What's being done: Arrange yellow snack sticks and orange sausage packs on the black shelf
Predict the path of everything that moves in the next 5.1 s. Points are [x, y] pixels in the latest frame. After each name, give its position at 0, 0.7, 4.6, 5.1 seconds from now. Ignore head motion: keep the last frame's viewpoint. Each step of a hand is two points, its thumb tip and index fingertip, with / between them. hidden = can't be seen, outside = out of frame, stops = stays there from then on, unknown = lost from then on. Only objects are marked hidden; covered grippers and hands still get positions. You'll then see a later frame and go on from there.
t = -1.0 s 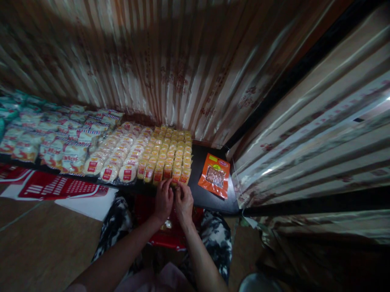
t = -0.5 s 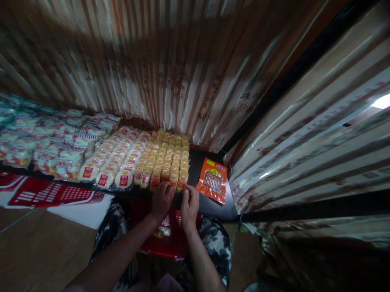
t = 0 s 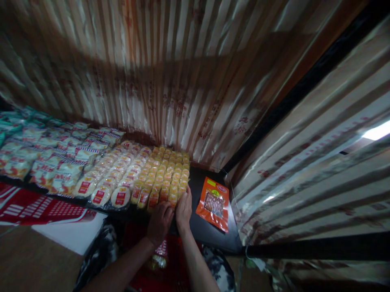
yellow snack stick with red label: hidden hidden [153, 251] [162, 250]
left hand: [172, 212]/[174, 211] [174, 212]/[175, 212] [150, 246]/[150, 238] [159, 245]/[157, 232]

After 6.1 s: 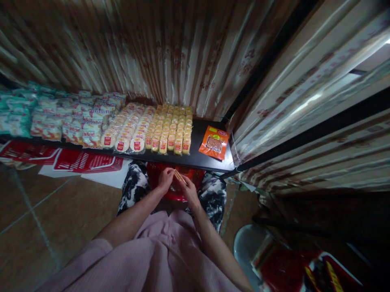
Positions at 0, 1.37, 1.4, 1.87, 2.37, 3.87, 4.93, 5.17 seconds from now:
yellow snack stick with red label: [179, 177] [189, 174] [189, 174] [188, 169] [185, 166] [171, 149] stops
left hand: [173, 171]/[175, 171] [180, 178]/[181, 175] [180, 177]/[181, 175] [183, 174]/[184, 173] [184, 172]/[184, 172] [167, 158]/[169, 156] [168, 155]/[167, 151] [168, 155]/[167, 150]
right hand: [180, 180]/[178, 176] [191, 175]/[191, 172] [190, 175]/[191, 173] [190, 173]/[191, 169] [187, 173]/[188, 169] [174, 153]/[176, 149] stops

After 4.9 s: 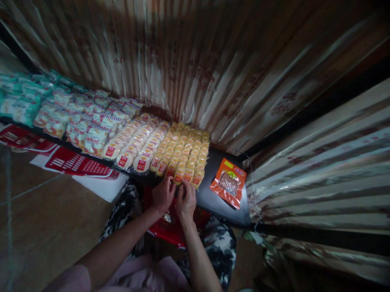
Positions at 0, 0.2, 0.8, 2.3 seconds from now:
left hand: [173, 185]/[173, 180] [173, 185]/[173, 179] [173, 184]/[172, 182] [189, 179]/[193, 166]
right hand: [184, 188]/[181, 181] [184, 188]/[182, 181] [198, 189]/[194, 183] [198, 169]/[208, 160]

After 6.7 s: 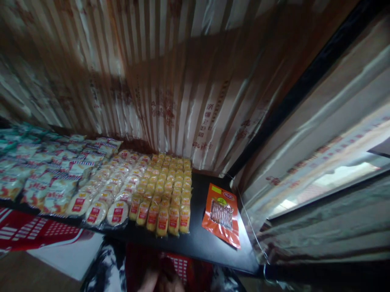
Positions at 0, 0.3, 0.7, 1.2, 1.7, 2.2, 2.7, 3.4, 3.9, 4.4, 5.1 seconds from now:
yellow snack stick with red label: hidden [159, 291] [158, 283] [163, 285] [177, 286] [175, 279] [181, 281] [184, 271] [178, 271] [172, 275] [180, 266]

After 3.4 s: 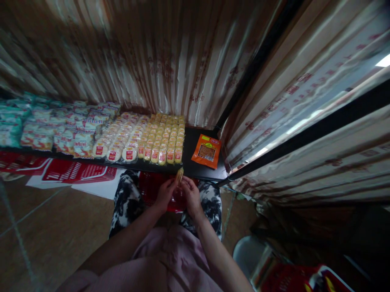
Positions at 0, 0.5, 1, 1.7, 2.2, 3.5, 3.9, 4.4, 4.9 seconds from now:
yellow snack stick with red label: [179, 176] [177, 177] [174, 179] [180, 175] [175, 176] [145, 159] [145, 159] [146, 156] [148, 156]
left hand: [179, 180]/[180, 180] [173, 182]/[175, 182] [169, 183]/[171, 181] [175, 181]/[173, 178] [167, 180]/[167, 176] [139, 162]/[135, 155] [138, 160]/[135, 152] [140, 160]/[135, 149] [140, 158]/[138, 150]
right hand: [182, 182]/[182, 177] [181, 182]/[181, 179] [178, 182]/[177, 179] [178, 179]/[177, 176] [168, 177]/[168, 177] [140, 162]/[142, 157] [140, 161]/[140, 155] [142, 163]/[141, 155] [159, 159]/[157, 152]

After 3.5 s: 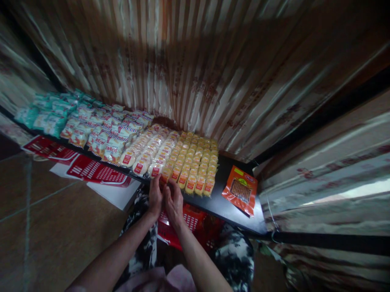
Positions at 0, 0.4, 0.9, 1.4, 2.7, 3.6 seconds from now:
left hand: [164, 185]/[161, 175] [164, 183]/[161, 172] [166, 183]/[164, 170] [167, 180]/[166, 171] [178, 182]/[173, 168] [197, 186]/[197, 173]
right hand: [168, 188]/[169, 181] [167, 185]/[167, 178] [169, 188]/[169, 178] [191, 190]/[188, 181] [197, 183]/[215, 177] [207, 176]/[218, 172]

